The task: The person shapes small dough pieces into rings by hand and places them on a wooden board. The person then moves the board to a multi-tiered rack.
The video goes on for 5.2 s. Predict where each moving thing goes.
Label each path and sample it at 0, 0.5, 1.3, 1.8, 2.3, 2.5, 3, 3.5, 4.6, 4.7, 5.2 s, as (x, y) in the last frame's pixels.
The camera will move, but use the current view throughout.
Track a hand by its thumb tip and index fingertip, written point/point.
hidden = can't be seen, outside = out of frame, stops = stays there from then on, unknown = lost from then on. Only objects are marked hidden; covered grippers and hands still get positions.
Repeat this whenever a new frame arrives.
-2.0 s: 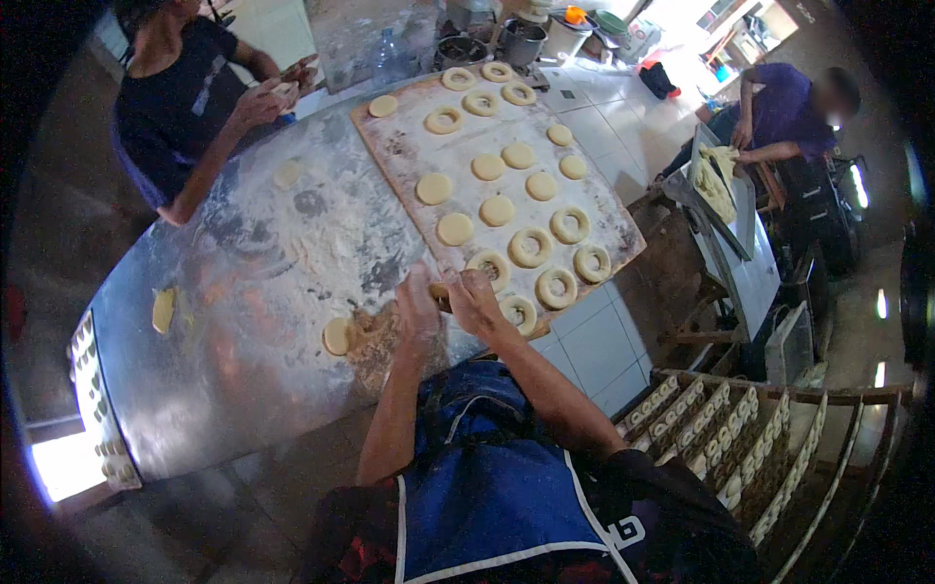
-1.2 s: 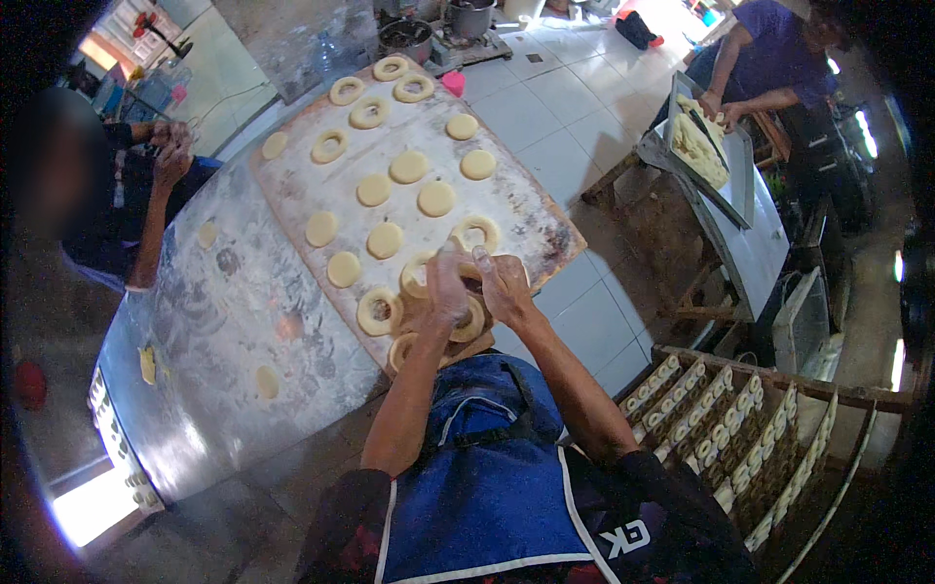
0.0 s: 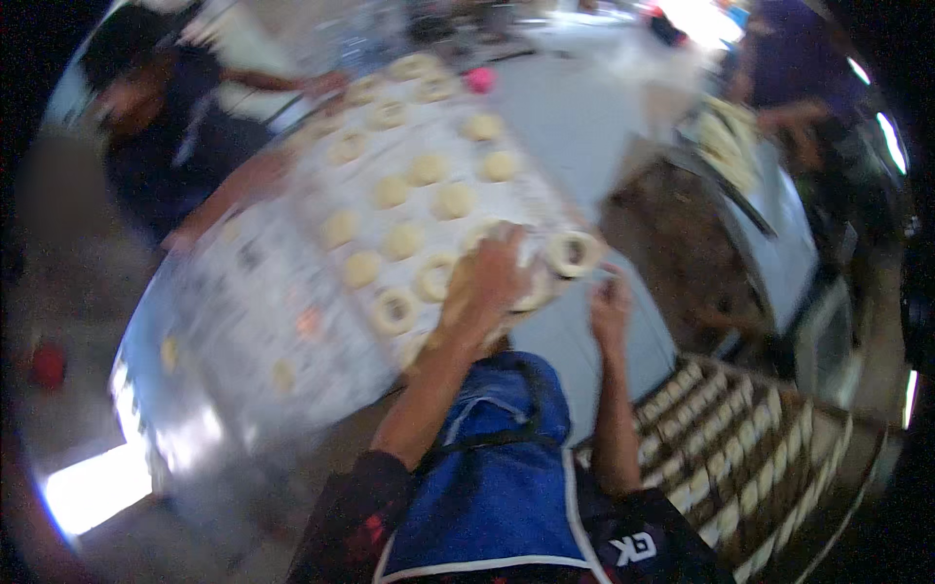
round pale dough piece: (282, 377) (296, 370) (292, 370) (295, 370) (310, 313) (335, 301) hidden hidden (535, 209) stops
left hand: (536, 256)/(528, 231) (293, 380)/(284, 371) (293, 379)/(295, 369) (307, 373)/(286, 352) (301, 315)/(316, 282) (304, 290)/(331, 266) (400, 258)/(407, 245) (449, 244)/(432, 223) (519, 184)/(503, 188) (517, 195)/(502, 188) (456, 201)/(437, 196)
right hand: (591, 289)/(601, 269) (426, 309)/(417, 296) (299, 380)/(295, 349) (295, 355)/(290, 337) (327, 292)/(347, 285) (338, 283)/(340, 293) (403, 262)/(414, 270) (459, 247)/(463, 248) (557, 218)/(576, 190) (561, 220)/(575, 194) (498, 169)/(492, 158)

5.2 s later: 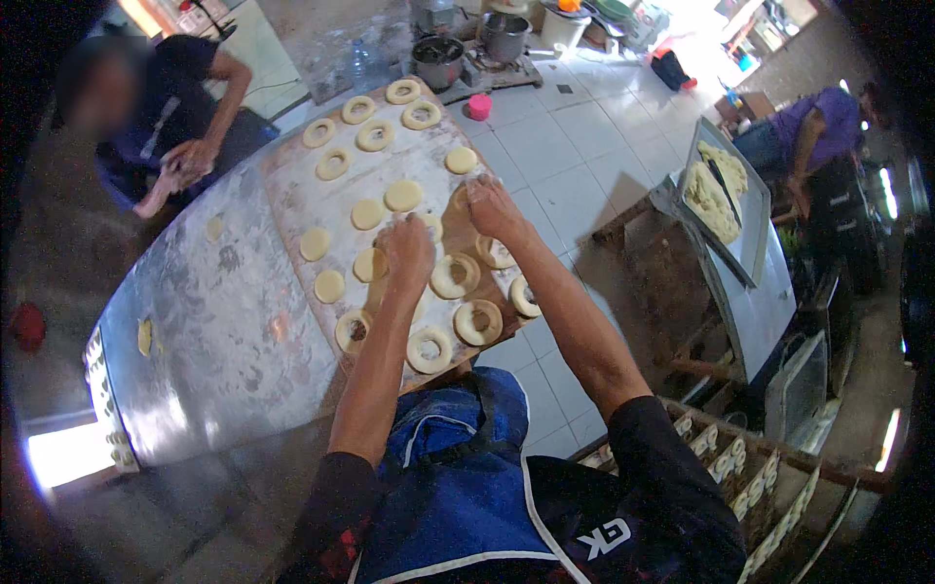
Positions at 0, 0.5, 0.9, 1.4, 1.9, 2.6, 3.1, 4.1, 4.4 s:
round pale dough piece: (473, 197) (407, 263) (295, 327) (276, 349) (268, 351) (308, 334) (377, 311) (474, 230) (478, 200)
round pale dough piece: (425, 228) (358, 302) (260, 353) stops
left hand: (428, 230)/(410, 224) (368, 306)/(348, 288) (271, 352)/(258, 344) (281, 352)/(284, 341) (259, 359)/(253, 340) (280, 319)/(304, 308) (349, 297)/(354, 285) (441, 200)/(451, 221) (451, 178)/(442, 182)
right hand: (473, 202)/(470, 191) (410, 272)/(411, 249) (300, 309)/(291, 297) (285, 351)/(287, 324) (284, 321)/(291, 332) (300, 316)/(326, 315) (378, 311)/(379, 292) (479, 220)/(483, 234) (492, 216)/(516, 180)

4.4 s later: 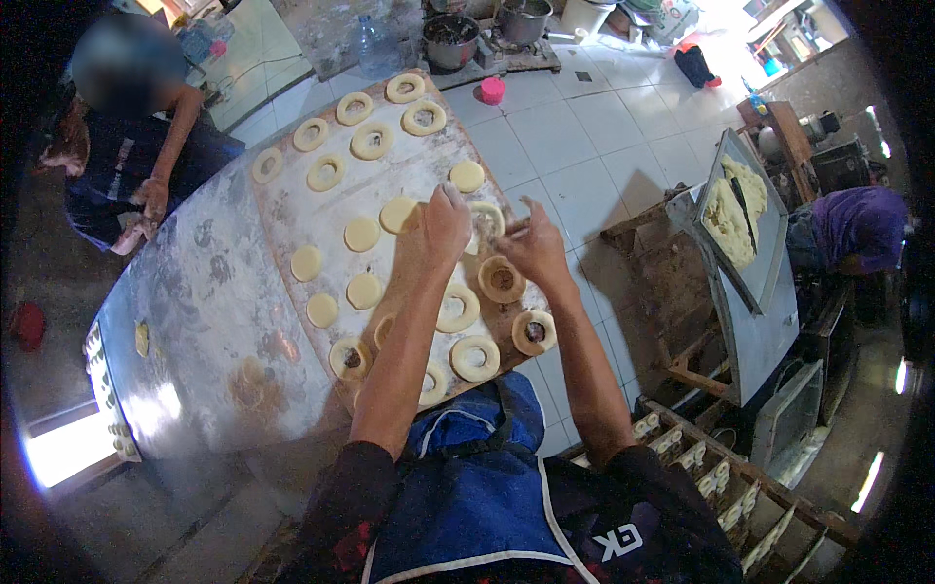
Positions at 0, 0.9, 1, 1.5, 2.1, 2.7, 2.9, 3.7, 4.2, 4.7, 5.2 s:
round pale dough piece: (321, 310) (327, 305) (333, 311) (234, 382) stops
round pale dough piece: (364, 291) (359, 286) (363, 290) (267, 330) (251, 362) (276, 361) (288, 351) (362, 333) (383, 318) (425, 265) (428, 260)
left hand: (455, 199)/(445, 201) (329, 311)/(315, 302) (340, 314)/(323, 303) (234, 382)/(224, 374) (261, 366)/(255, 351) (254, 352)/(255, 341) (269, 337)/(279, 323) (342, 310)/(362, 319) (349, 292)/(370, 309) (375, 247)/(389, 266) (421, 253)/(409, 237)
right hand: (497, 246)/(527, 205) (369, 296)/(365, 282) (367, 291)/(368, 282) (273, 324)/(271, 310) (266, 362)/(259, 331) (284, 326)/(284, 347) (283, 335)/(298, 338) (365, 331)/(365, 328) (387, 320)/(397, 315) (428, 274)/(438, 270) (469, 314)/(475, 279)

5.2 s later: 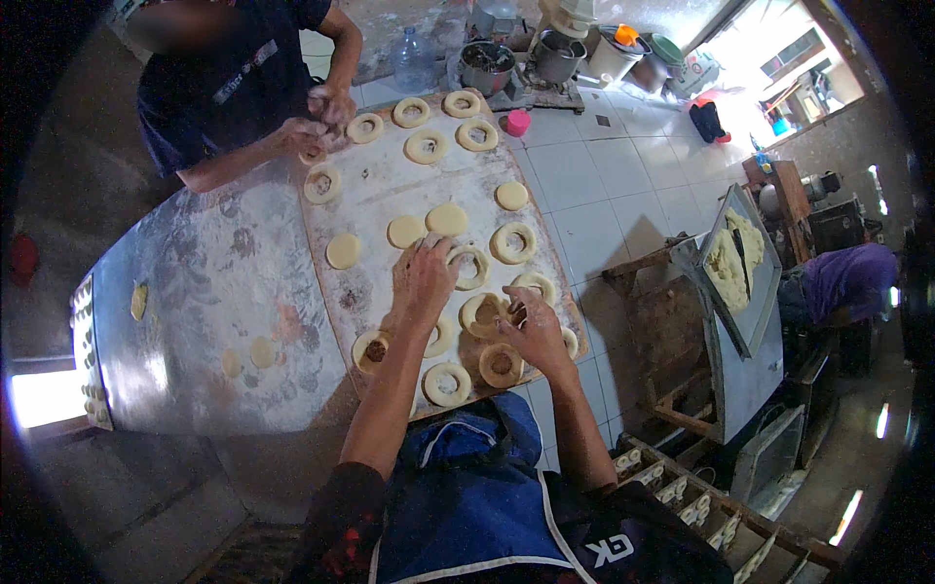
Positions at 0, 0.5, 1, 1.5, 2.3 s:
round pale dough piece: (263, 352) (263, 352) (263, 352) (278, 355) (284, 346)
left hand: (460, 259)/(451, 243) (402, 278)/(392, 264) (261, 360)/(248, 350) (271, 368)/(268, 353) (260, 329)/(274, 320)
right hand: (501, 322)/(511, 290) (501, 326)/(501, 307) (359, 362)/(361, 349) (287, 364)/(283, 341) (284, 329)/(288, 343)

